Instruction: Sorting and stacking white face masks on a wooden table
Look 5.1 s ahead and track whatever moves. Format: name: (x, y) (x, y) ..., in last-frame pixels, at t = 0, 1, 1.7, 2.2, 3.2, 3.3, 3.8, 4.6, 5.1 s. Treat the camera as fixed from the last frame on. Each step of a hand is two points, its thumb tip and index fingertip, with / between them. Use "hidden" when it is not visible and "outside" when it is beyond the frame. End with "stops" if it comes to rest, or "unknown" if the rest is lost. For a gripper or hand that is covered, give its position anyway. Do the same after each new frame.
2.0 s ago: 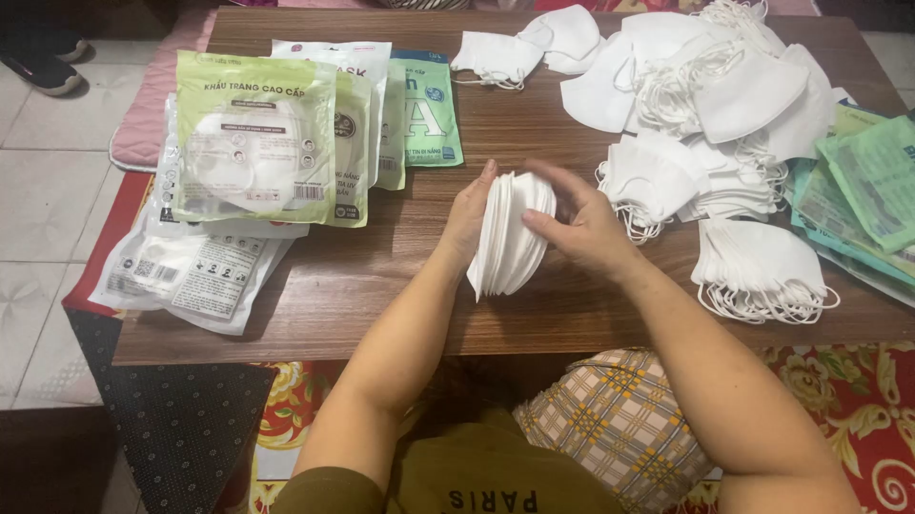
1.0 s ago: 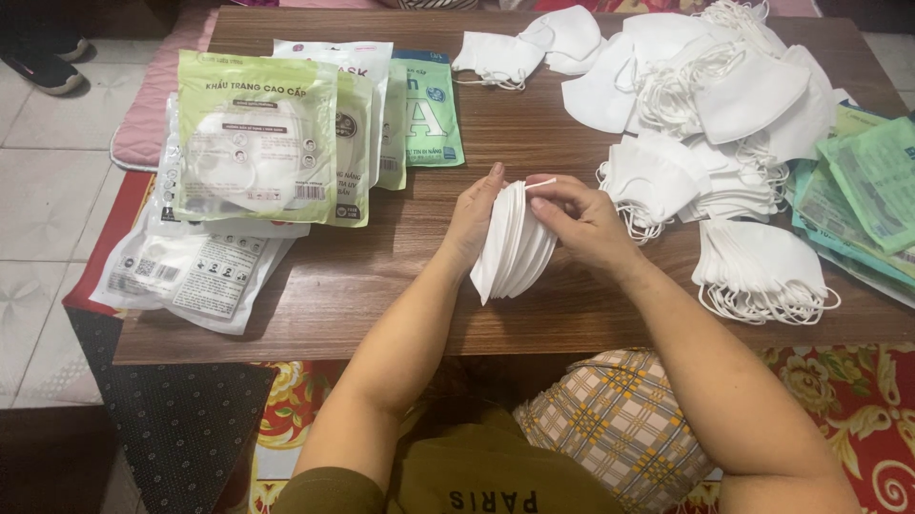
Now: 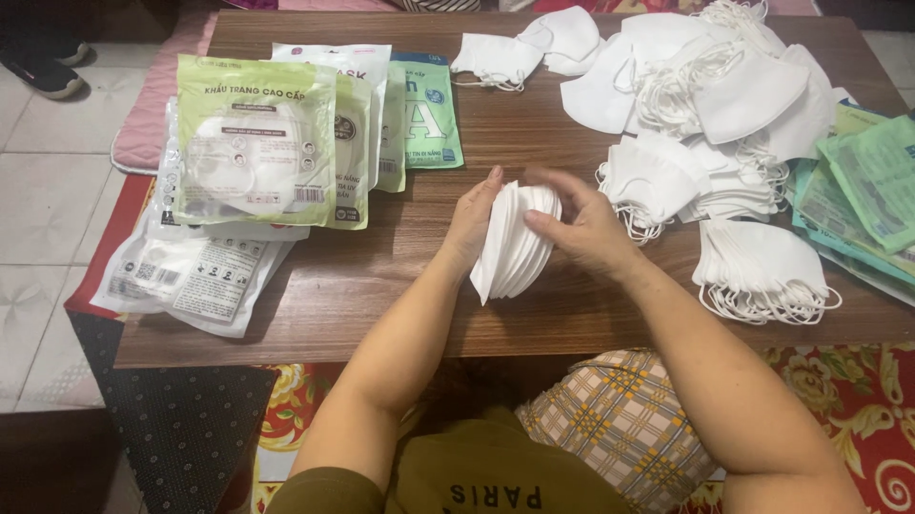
stack of white face masks: (512, 240) (514, 241) (591, 127) (465, 162) (483, 182) (483, 183) (484, 187) (487, 191) (449, 139)
green Bao An mask pouch: (878, 178) (878, 178) (878, 178) (878, 178) (878, 178) (878, 178) (853, 191) (877, 168) (606, 168)
left hand: (500, 166)/(509, 193) (498, 165)/(507, 195) (495, 179)/(493, 164) (470, 185)/(447, 165) (474, 208)/(470, 184) (474, 210)/(473, 186) (475, 212)/(469, 198) (477, 218)/(473, 201) (458, 166)/(442, 147)
right hand: (524, 221)/(530, 174) (527, 212)/(531, 169) (621, 153)/(660, 94) (525, 233)/(520, 184) (867, 238)/(877, 223) (851, 233)/(865, 216) (827, 225)/(851, 204) (836, 226)/(831, 222) (560, 163)/(559, 152)

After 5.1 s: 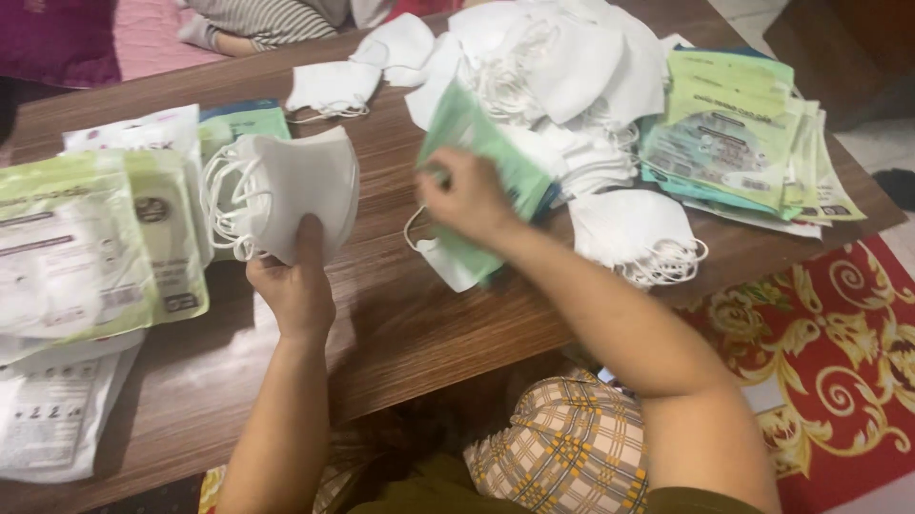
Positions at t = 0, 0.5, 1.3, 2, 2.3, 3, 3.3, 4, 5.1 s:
stack of white face masks: (293, 196) (320, 234) (344, 265) (398, 218) (367, 236) (369, 238) (367, 241) (497, 210) (452, 264)
green Bao An mask pouch: (483, 171) (416, 250) stops
left hand: (312, 220)/(289, 205) (332, 271)/(316, 244) (343, 292)/(329, 265) (396, 266)/(382, 205) (371, 275)/(348, 223) (376, 276)/(353, 230) (373, 279)/(349, 230) (498, 256)/(476, 216) (419, 268)/(411, 260)
right hand: (423, 185)/(420, 174) (725, 314)/(726, 299) (657, 378)/(651, 358) (657, 262)/(658, 230) (642, 393)/(649, 353) (712, 357)/(716, 334) (780, 309)/(786, 291) (492, 241)/(507, 180) (451, 267)/(453, 243)

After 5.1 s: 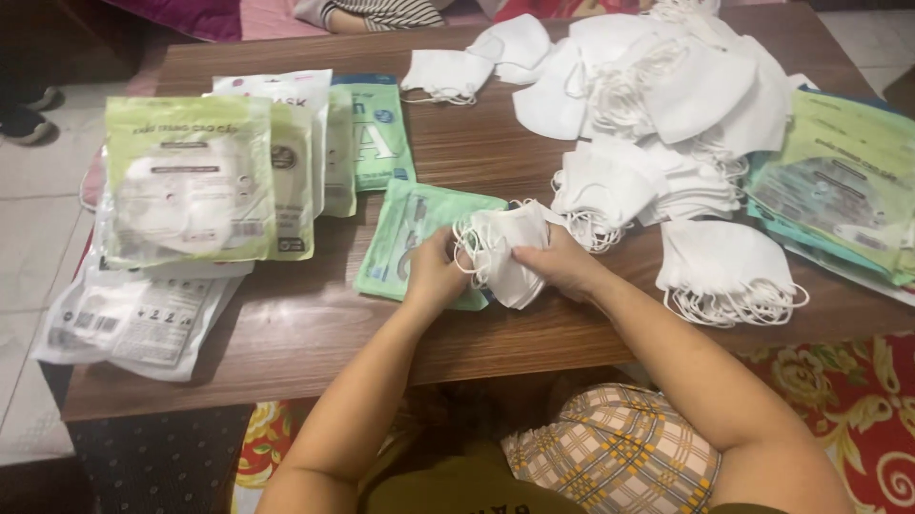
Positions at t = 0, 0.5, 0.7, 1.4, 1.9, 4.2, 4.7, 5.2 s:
green Bao An mask pouch: (422, 243) (410, 239) (419, 242) (462, 264) (457, 318) (251, 324) stops
white face mask: hidden hidden hidden (502, 248) (502, 248) (509, 318) (502, 318) (500, 293)
left hand: (474, 250)/(467, 242) (470, 255)/(464, 228) (475, 260)/(474, 221) (520, 305)/(533, 270) (404, 337)/(399, 292) (510, 282)/(513, 269) (488, 249)/(493, 242) (508, 258)/(506, 241)
right hand: (508, 254)/(512, 233) (502, 268)/(496, 233) (490, 256)/(506, 233) (493, 236)/(481, 240) (463, 301)/(451, 297) (795, 395)/(803, 403) (538, 304)/(554, 282) (528, 274)/(514, 257)

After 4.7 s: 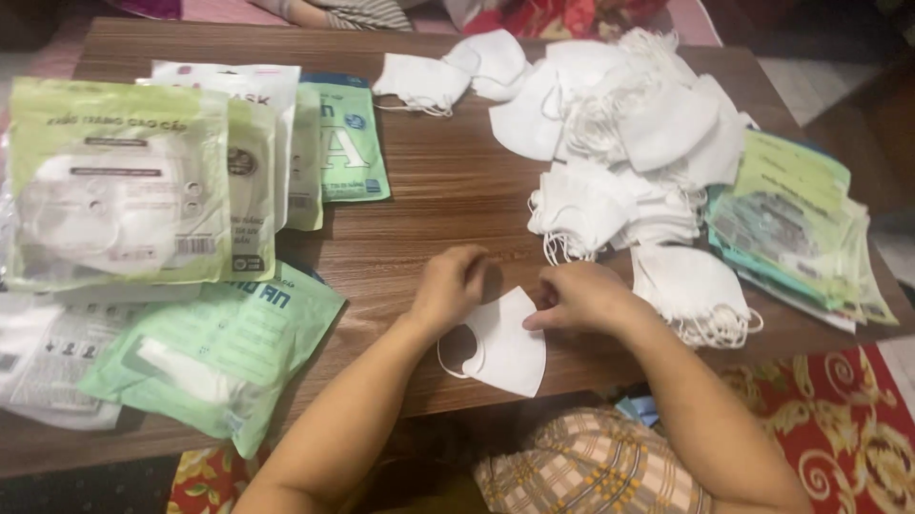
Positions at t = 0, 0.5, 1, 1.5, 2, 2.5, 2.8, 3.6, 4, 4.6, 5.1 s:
white face mask: (508, 343) (509, 317) (510, 283) (513, 288) (499, 277) (488, 272) hidden hidden hidden hidden hidden
white face mask: hidden hidden (578, 203) (578, 203) (554, 231) (566, 238) (505, 277) (500, 275) (491, 270) (484, 268) hidden
white face mask: hidden hidden hidden hidden hidden hidden (561, 211) (561, 211) (552, 223) (568, 229) (496, 275)
left hand: (484, 266)/(487, 258) (508, 278)/(502, 259) (484, 244)/(480, 237) (482, 242)/(486, 238) (467, 228)/(470, 230) (461, 226)/(466, 224) (462, 226)/(469, 223) (467, 226)/(469, 222) (459, 220)/(464, 218) (457, 223)/(461, 218) (462, 225)/(469, 220)
right hand: (534, 324)/(548, 301) (523, 292)/(508, 275) (548, 231)/(548, 200) (571, 211)/(595, 178) (568, 225)/(576, 211) (567, 211)/(578, 196) (518, 249)/(524, 241) (526, 230)/(529, 221) (561, 230)/(578, 200) (582, 209)/(590, 197) (508, 246)/(514, 239)

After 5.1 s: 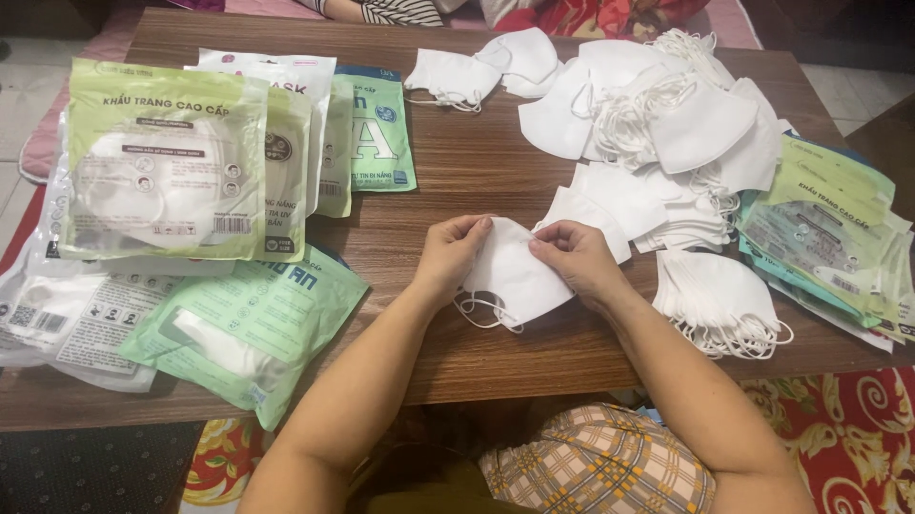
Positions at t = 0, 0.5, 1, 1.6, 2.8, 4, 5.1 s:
white face mask: (518, 271) (516, 269) (512, 269) (481, 266) hidden hidden hidden
white face mask: (583, 214) (583, 214) (566, 228) (527, 268) (482, 273) (481, 276) hidden
white face mask: hidden hidden hidden hidden (566, 215) (566, 228) (516, 271)
right hand: (530, 244)/(536, 238) (562, 224)/(565, 217) (581, 224)/(592, 211) (555, 238)/(559, 227) (523, 236)/(531, 233) (580, 230)/(594, 215) (529, 245)/(534, 242)

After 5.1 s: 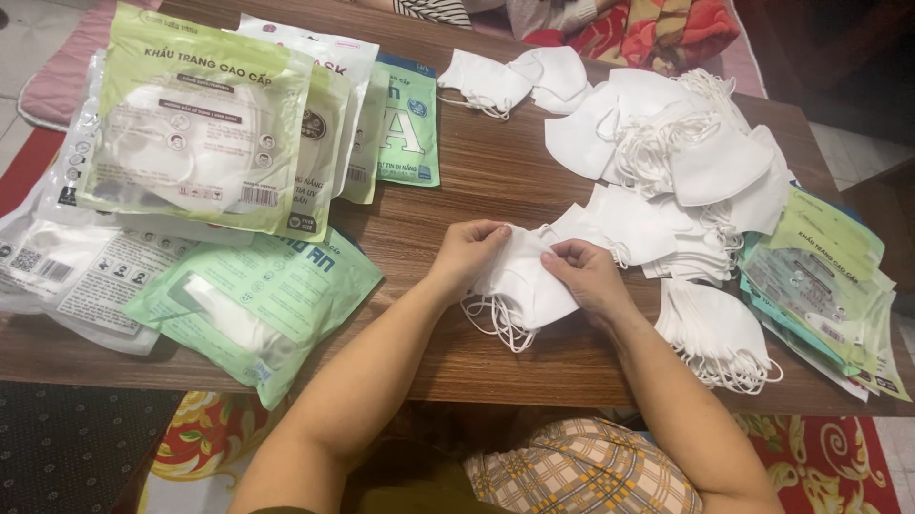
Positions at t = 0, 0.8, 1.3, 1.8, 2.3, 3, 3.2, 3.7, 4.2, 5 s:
white face mask: (576, 228) (572, 240) (575, 238) (545, 281) (535, 283) (535, 282) (534, 281) (525, 274) hidden hidden
white face mask: hidden hidden hidden (627, 221) (627, 221) (627, 221) (624, 222) (605, 252) (536, 277) (541, 277)
white face mask: hidden hidden hidden hidden hidden hidden hidden hidden (619, 222) (586, 243)
right hand: (544, 255)/(548, 253) (581, 244)/(595, 226) (601, 221)/(606, 218) (557, 250)/(561, 248) (540, 254)/(541, 252) (638, 222)/(656, 206) (635, 227)/(655, 207) (611, 228)/(613, 222) (556, 249)/(558, 248) (614, 232)/(613, 221)

